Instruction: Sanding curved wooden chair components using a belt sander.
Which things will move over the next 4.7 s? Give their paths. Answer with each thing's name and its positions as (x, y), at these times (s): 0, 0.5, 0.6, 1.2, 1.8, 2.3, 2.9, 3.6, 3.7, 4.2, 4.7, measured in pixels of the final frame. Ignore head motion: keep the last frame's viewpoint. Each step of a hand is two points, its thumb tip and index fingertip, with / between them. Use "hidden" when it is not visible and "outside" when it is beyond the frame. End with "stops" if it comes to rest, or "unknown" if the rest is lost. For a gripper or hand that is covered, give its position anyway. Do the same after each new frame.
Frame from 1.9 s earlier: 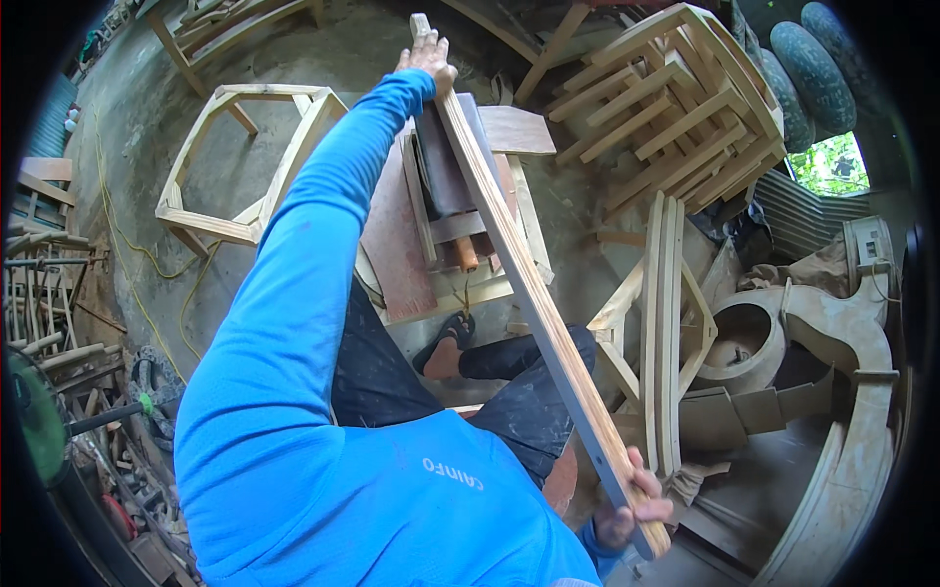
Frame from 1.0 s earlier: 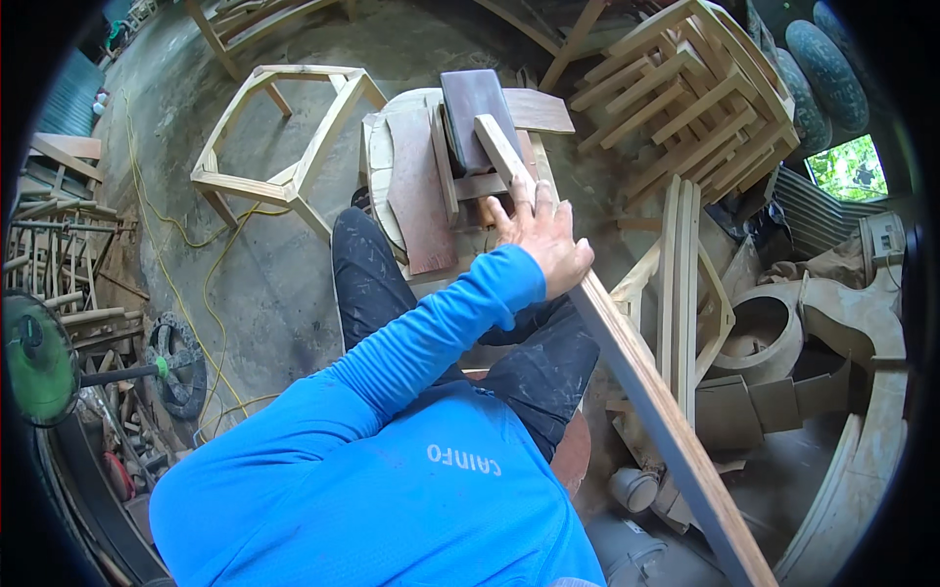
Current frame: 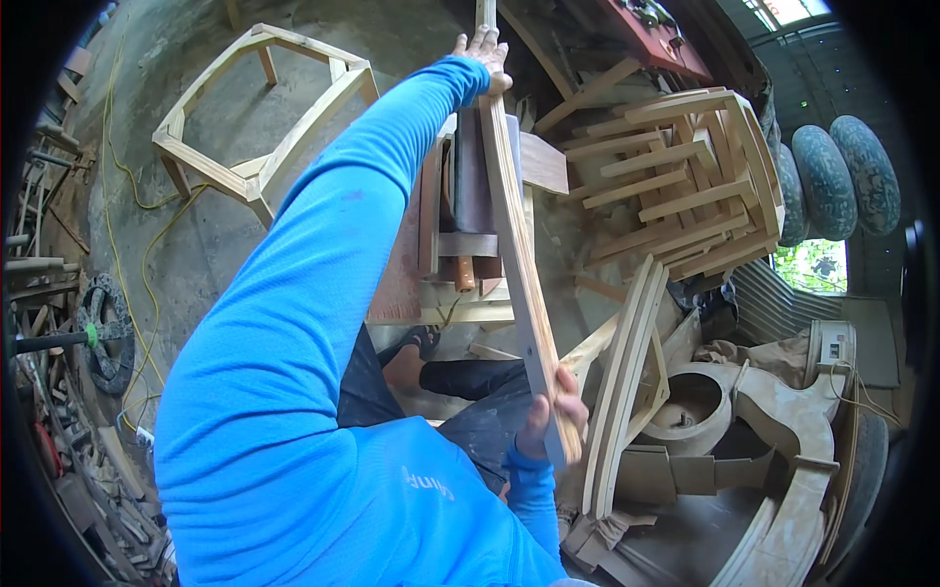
long curved wooden chair leg: (510, 220) (518, 283) (510, 321) (500, 237) (492, 131) (485, 78) (515, 53) (510, 186) (503, 214) (531, 353) (514, 230)
left hand: (504, 80)/(503, 44) (519, 186)/(511, 132) (515, 215)/(507, 157) (514, 144)/(508, 99) (511, 46)/(509, 13) (506, 26)/outside outside (517, 132)/(509, 81) (507, 141)/(499, 89) (537, 253)/(525, 193) (517, 116)/(510, 70)
right hand: (533, 405)/(559, 404) (555, 525)/(573, 513) (551, 540)/(572, 519) (526, 470)/(543, 444) (503, 320)/(520, 295) (490, 190)/(509, 168) (503, 124)/(525, 110) (510, 340)/(535, 313) (516, 391)/(539, 360) (570, 584)/(591, 564) (546, 464)/(567, 438)

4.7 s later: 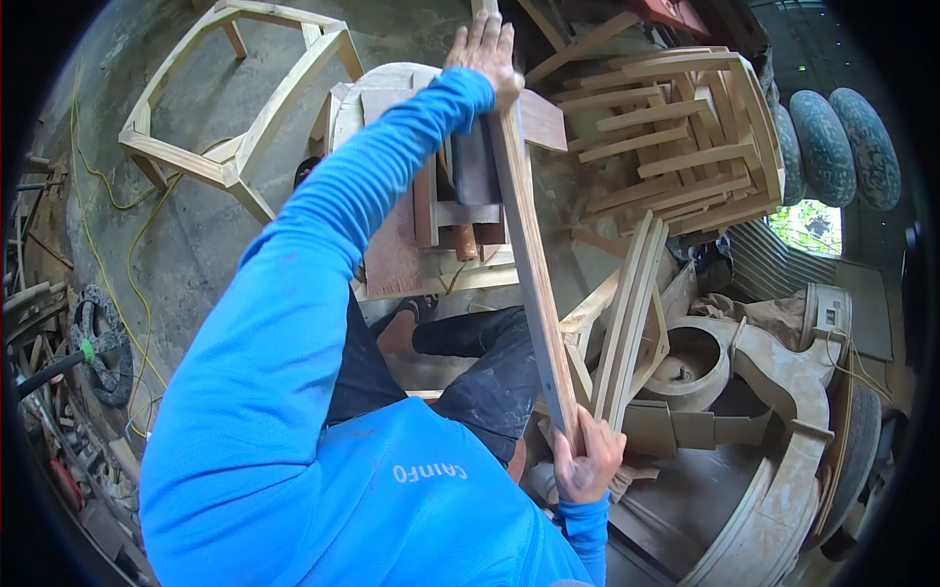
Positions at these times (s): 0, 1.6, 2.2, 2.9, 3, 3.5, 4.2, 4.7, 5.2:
long curved wooden chair leg: (519, 198) (512, 186) (590, 424) (541, 277) (533, 232) (504, 117) (482, 287) (532, 333) (535, 223)
left hand: (514, 73)/(505, 24) (507, 54)/(499, 1) (548, 227)/(521, 156) (509, 82)/(498, 27) (509, 50)/outside outside (489, 218)/(427, 144) (542, 284)/(522, 196) (525, 119)/(497, 65)
right hand: (560, 437)/(580, 411) (549, 426)/(569, 400) outside (612, 536)/(631, 518) (588, 510)/(609, 492) (541, 323)/(566, 298) (514, 476)/(495, 444) (515, 489)/(523, 471) (535, 453)/(541, 444)

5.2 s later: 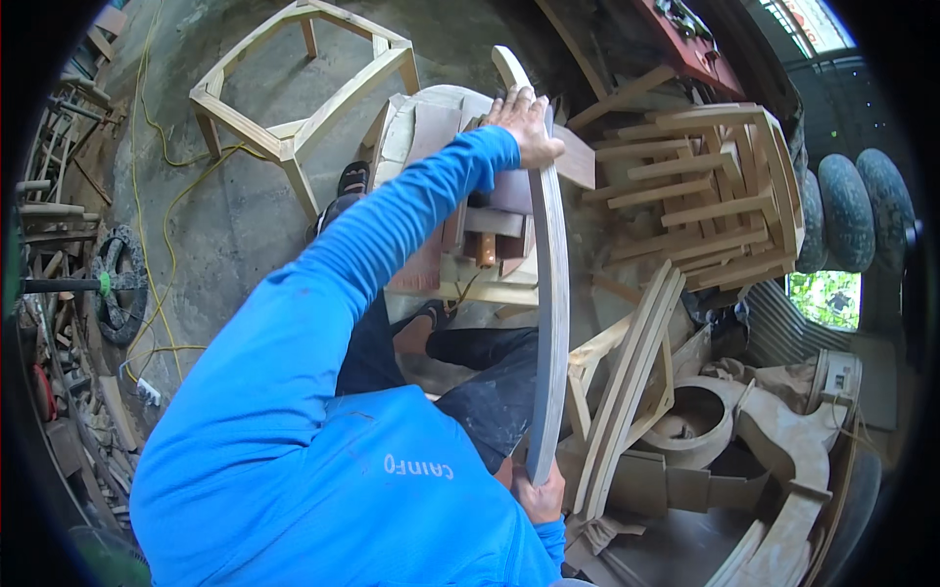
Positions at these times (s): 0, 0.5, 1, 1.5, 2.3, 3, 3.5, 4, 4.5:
long curved wooden chair leg: (551, 235) (536, 119) (545, 185) (574, 342) (545, 219) (545, 134) (541, 124) (525, 200) (537, 167)
left hand: (555, 144)/(536, 95) (528, 46)/(516, 29) (538, 81)/(525, 55) (591, 219)/(576, 154) (541, 102)/(527, 70) (546, 52)/(540, 38) (561, 63)/(547, 24) (543, 194)/(549, 130) (565, 146)/(580, 84)
right hand: (519, 468)/(526, 459) (528, 267)/(566, 228) (522, 387)/(564, 354) (504, 536)/(542, 520) (516, 428)/(538, 413) (516, 270)/(547, 247) (511, 246)/(546, 227) (469, 365)/(486, 366) (454, 322)/(476, 326)

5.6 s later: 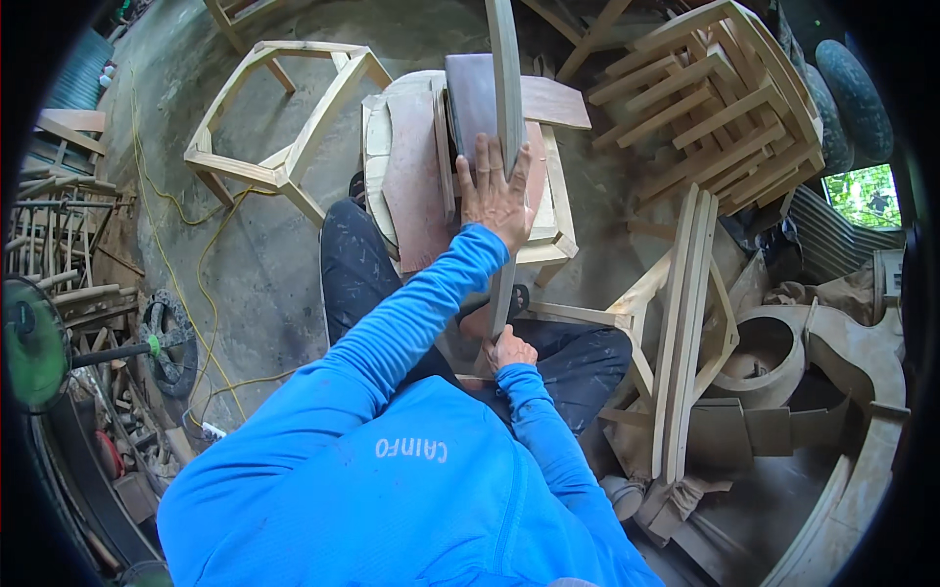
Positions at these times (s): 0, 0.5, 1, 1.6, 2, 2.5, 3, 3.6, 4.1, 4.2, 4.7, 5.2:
long curved wooden chair leg: (511, 154) (503, 90) (496, 149) (491, 101) (494, 66) (503, 48) (497, 139) (513, 48) (494, 22) (485, 29) (502, 123) (510, 163)
left hand: (525, 210)/(524, 143) (514, 48)/outside (505, 113)/(488, 51) (491, 10)/outside outside outside (499, 89)/(458, 50) outside outside outside (507, 88)/(483, 41) (529, 173)/(511, 120)
right hand: (485, 337)/(505, 338) (485, 243)/(510, 246) (497, 326)/(518, 322) (491, 257)/(518, 233) (496, 168)/(518, 142) (493, 127)/(519, 100) (499, 315)/(523, 290) (498, 147)/(521, 122) (487, 118)/(511, 95) (485, 130)/(506, 107) (503, 270)/(527, 250) (517, 365)/(534, 342)

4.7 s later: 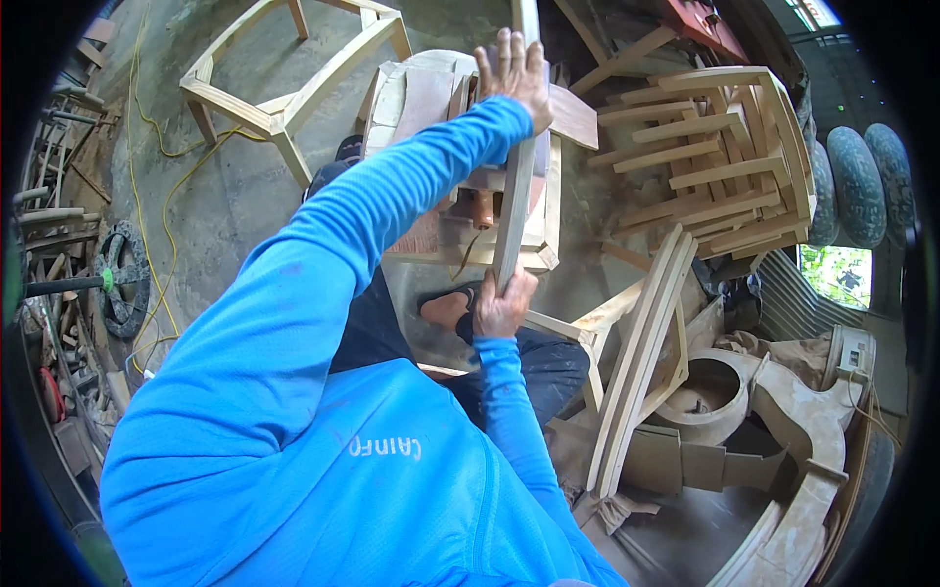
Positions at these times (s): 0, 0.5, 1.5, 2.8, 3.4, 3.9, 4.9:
long curved wooden chair leg: (526, 125) (525, 166) (518, 16) (626, 314) (614, 261) (569, 141) (542, 43)
left hand: (538, 92)/(529, 39) (540, 180)/(536, 124) outside (619, 162)/(581, 88) (587, 96)/(551, 53) (536, 44)/(515, 30) (547, 15)/outside
right hand: (490, 269)/(518, 254) (485, 365)/(507, 345) (516, 52)/(534, 51) (555, 548)/(574, 540) (558, 516)/(578, 512) (578, 391)/(603, 374) (531, 106)/(553, 94)

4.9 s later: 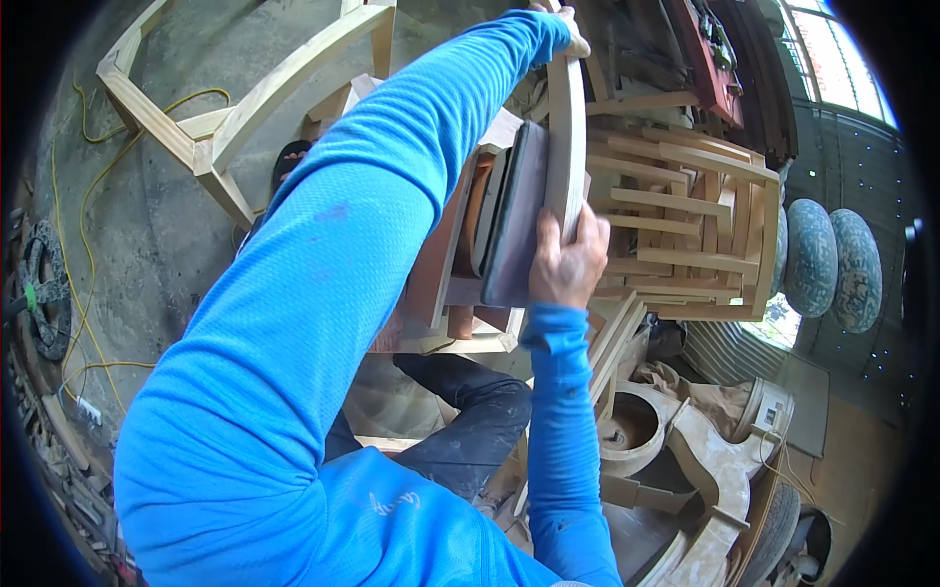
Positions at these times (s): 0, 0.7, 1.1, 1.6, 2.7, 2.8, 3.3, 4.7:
long curved wooden chair leg: (567, 103) (549, 217) (506, 301) (564, 186) (634, 489) (626, 486) (698, 431) (639, 427)
left hand: (576, 54)/(562, 9) (554, 249)/(567, 176) (506, 346)/(529, 288) (575, 154)/(604, 81) (613, 410)/(648, 419) (589, 340)/(618, 343) (632, 369)/(637, 348) (594, 307)/(618, 303)
right hand: (544, 214)/(571, 198) (475, 398)/(504, 380) (438, 443)/(463, 426) (484, 323)/(523, 310) (685, 562)/(671, 559) (659, 576)/(653, 568) (827, 511)/(809, 515) (679, 535)/(685, 521)

